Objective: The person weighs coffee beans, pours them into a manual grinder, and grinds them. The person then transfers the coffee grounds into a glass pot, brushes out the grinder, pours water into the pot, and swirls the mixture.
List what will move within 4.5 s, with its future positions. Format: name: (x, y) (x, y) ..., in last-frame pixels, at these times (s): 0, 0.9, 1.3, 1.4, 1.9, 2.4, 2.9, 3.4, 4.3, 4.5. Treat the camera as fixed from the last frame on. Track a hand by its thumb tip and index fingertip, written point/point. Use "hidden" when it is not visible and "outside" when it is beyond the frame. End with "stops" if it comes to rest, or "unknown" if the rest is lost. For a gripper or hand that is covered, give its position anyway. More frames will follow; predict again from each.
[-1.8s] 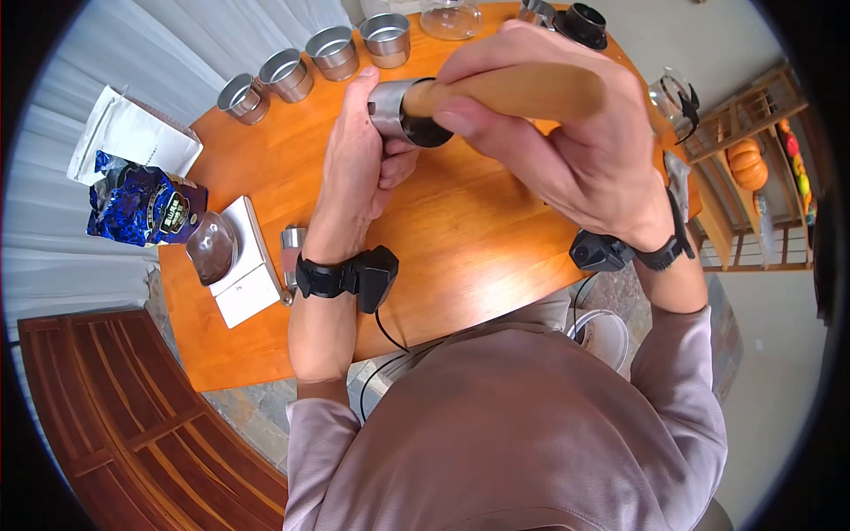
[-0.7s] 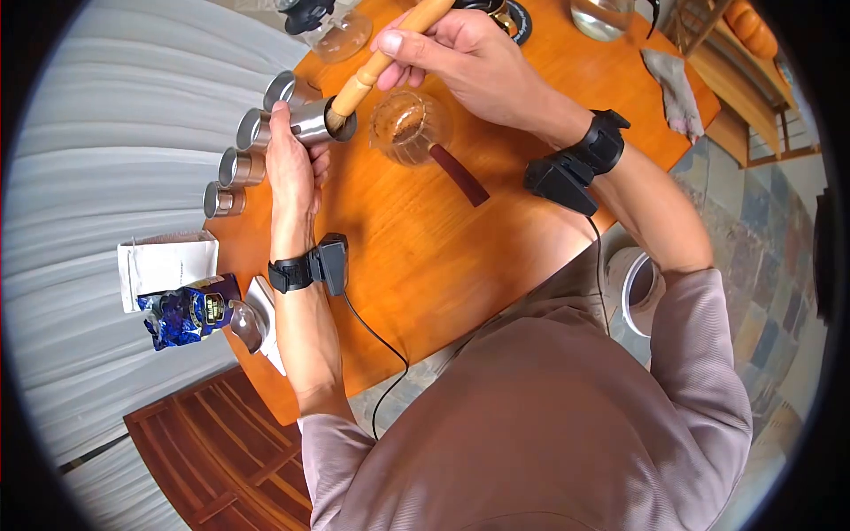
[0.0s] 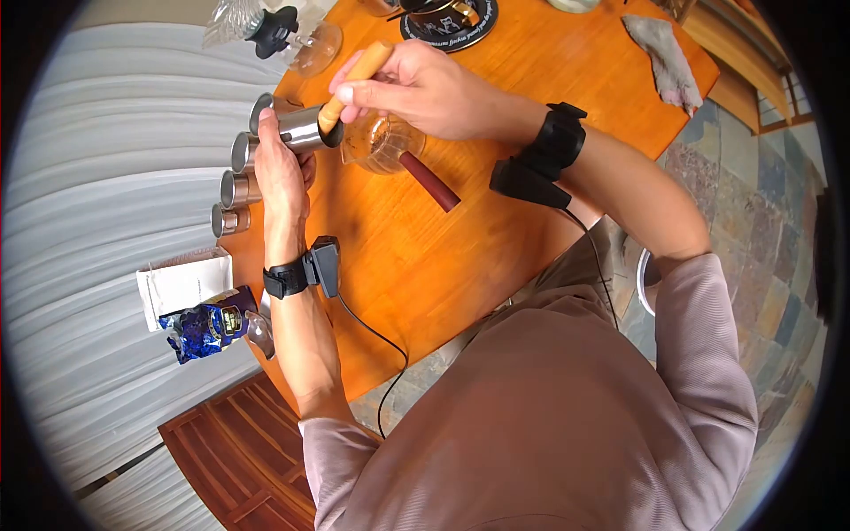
wooden-handled brush: (351, 88) (376, 81) (353, 98) (363, 97) (381, 75) (374, 86) (391, 68) (382, 87) (380, 90) (380, 93)
left hand: (265, 111)/(296, 126) (259, 119)/(293, 141) (262, 120)/(298, 139) (261, 122)/(297, 146) (258, 123)/(293, 146) (265, 118)/(301, 143) (264, 123)/(299, 140) (277, 108)/(283, 132) (284, 103)/(275, 123) (275, 102)/(270, 118)
right hand: (346, 87)/(347, 104) (367, 86)/(373, 99) (349, 99)/(349, 118) (363, 90)/(368, 112) (369, 73)/(378, 97) (372, 77)/(373, 96) (392, 58)/(385, 82) (373, 81)/(385, 99) stops

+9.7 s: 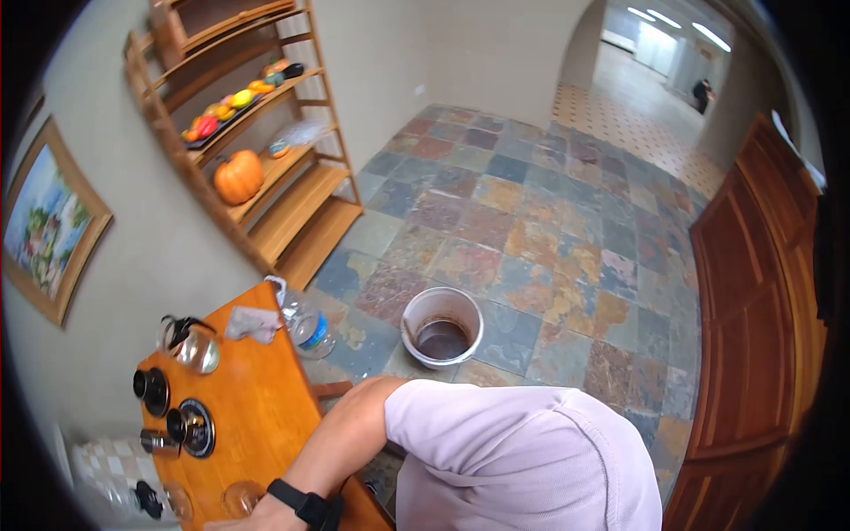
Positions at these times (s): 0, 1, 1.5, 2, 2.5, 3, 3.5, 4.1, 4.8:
left hand: (238, 418)/(220, 390) outside outside outside outside outside outside outside outside

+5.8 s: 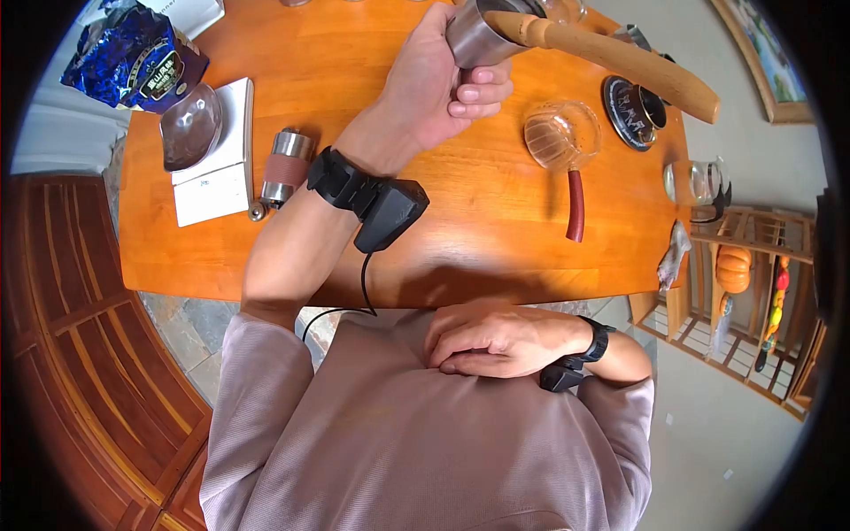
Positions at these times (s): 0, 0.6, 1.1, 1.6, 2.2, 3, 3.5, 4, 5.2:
steel grinder catch cup: (486, 29) (488, 33) (491, 36) (532, 79) (516, 99) (581, 98) (596, 122) (608, 107) (603, 111)
wooden-handled brush: (600, 53) (586, 54) (598, 57) (628, 132) (644, 157) (663, 191) (662, 203) (645, 198) (643, 200)
left hand: (462, 4)/(512, 49) (459, 10)/(506, 53) (461, 19)/(511, 59) (504, 42)/(535, 92) (506, 40)/(537, 92) (589, 61)/(567, 73) (607, 119)/(592, 96) (611, 107)/(608, 74) (606, 103)/(607, 78)
right hand: (449, 369)/(441, 369) (461, 370)/(460, 371) (568, 204)/(598, 150) (604, 126)/(591, 98) (605, 144)/(601, 127) (679, 204)/(664, 188) (668, 211)/(657, 189) (649, 198)/(639, 177) (649, 199)/(637, 183)

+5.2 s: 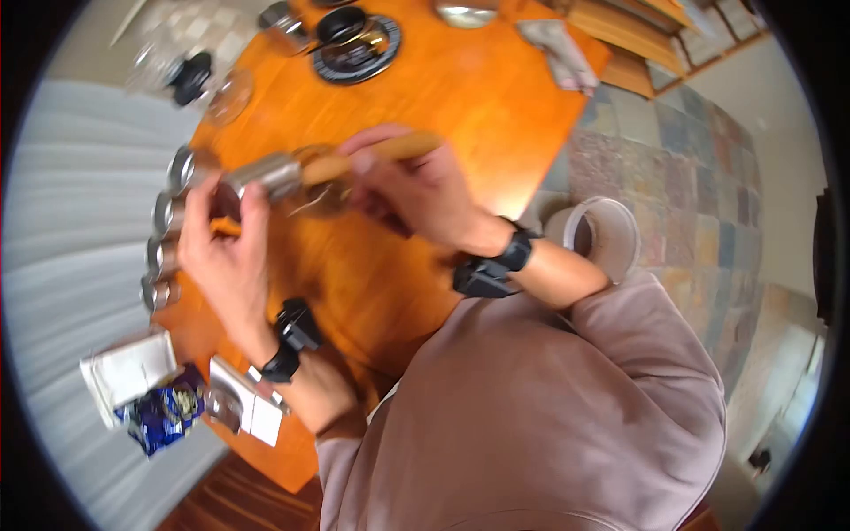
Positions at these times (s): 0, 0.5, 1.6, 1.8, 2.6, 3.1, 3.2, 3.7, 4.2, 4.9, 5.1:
steel grinder catch cup: (259, 183) (268, 187) (169, 221) (170, 220) (293, 307) (291, 354) (287, 354) (284, 356) (283, 356) (286, 351) (288, 348)
wooden-handled brush: (365, 158) (366, 160) outside (252, 32) stops
steel grinder body with brown band: (266, 381) (266, 381) (266, 381) (266, 381) (266, 381) (266, 381) (266, 381) (264, 377) (237, 406) (260, 388) (264, 381)
left hand: (248, 186)/(226, 175) (248, 183)/(230, 176) (139, 236)/(164, 211) (140, 235)/(165, 212) (252, 304)/(287, 281) (263, 410)/(260, 414) (264, 407)/(258, 413) (279, 381)/(249, 385) (241, 416)/(222, 398) (281, 385)/(239, 381) (287, 379)/(242, 376)
right hand: (357, 157)/(343, 158) (361, 166)/(345, 166) (246, 2)/outside (253, 23)/outside (300, 343)/(266, 287) (307, 366)/(277, 341) (305, 364)/(271, 343) (309, 362)/(265, 335) (305, 355)/(262, 331) stops

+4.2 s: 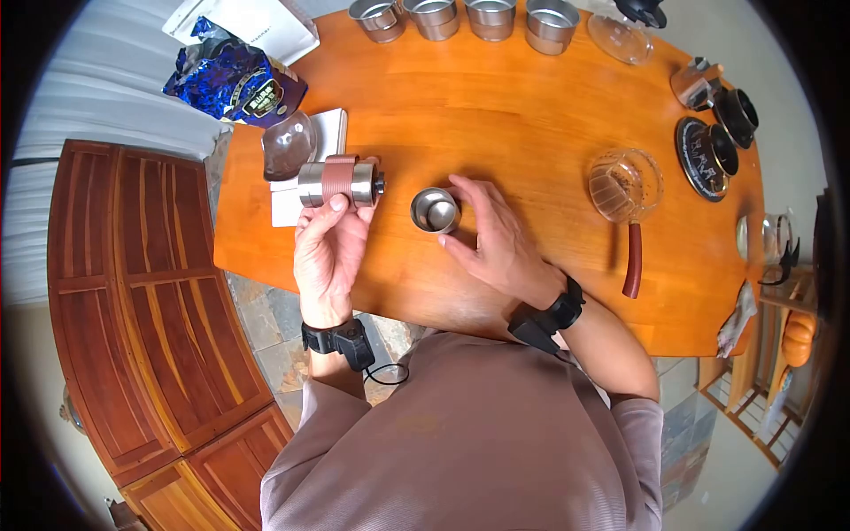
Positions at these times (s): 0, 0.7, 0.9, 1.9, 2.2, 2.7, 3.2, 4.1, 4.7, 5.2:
steel grinder catch cup: (436, 211) (451, 211) (457, 213) (468, 219) (466, 220) (470, 214) (466, 215) (444, 221) (398, 223) (358, 192)
steel grinder body with brown band: (339, 182) (397, 205) (414, 209) (428, 206) (438, 211) (431, 206) (468, 209) (429, 206) (390, 199) (345, 165)
left hand: (339, 197)/(332, 155) (422, 233)/(386, 174) (434, 237)/(403, 178) (507, 127)/(467, 89) (542, 144)/(494, 117) (451, 77)/(467, 108) (478, 177)/(489, 156) (349, 247)/(332, 236) (370, 241)/(343, 226) (355, 241)/(326, 220)
right hand: (450, 235)/(457, 176) (451, 234)/(458, 179) (452, 234)/(458, 180) (443, 239)/(450, 185) (442, 239)/(455, 206) (446, 238)/(457, 205) (446, 234)/(458, 203) (444, 239)/(447, 191) (413, 226)/(422, 185) (403, 214)/(418, 151)

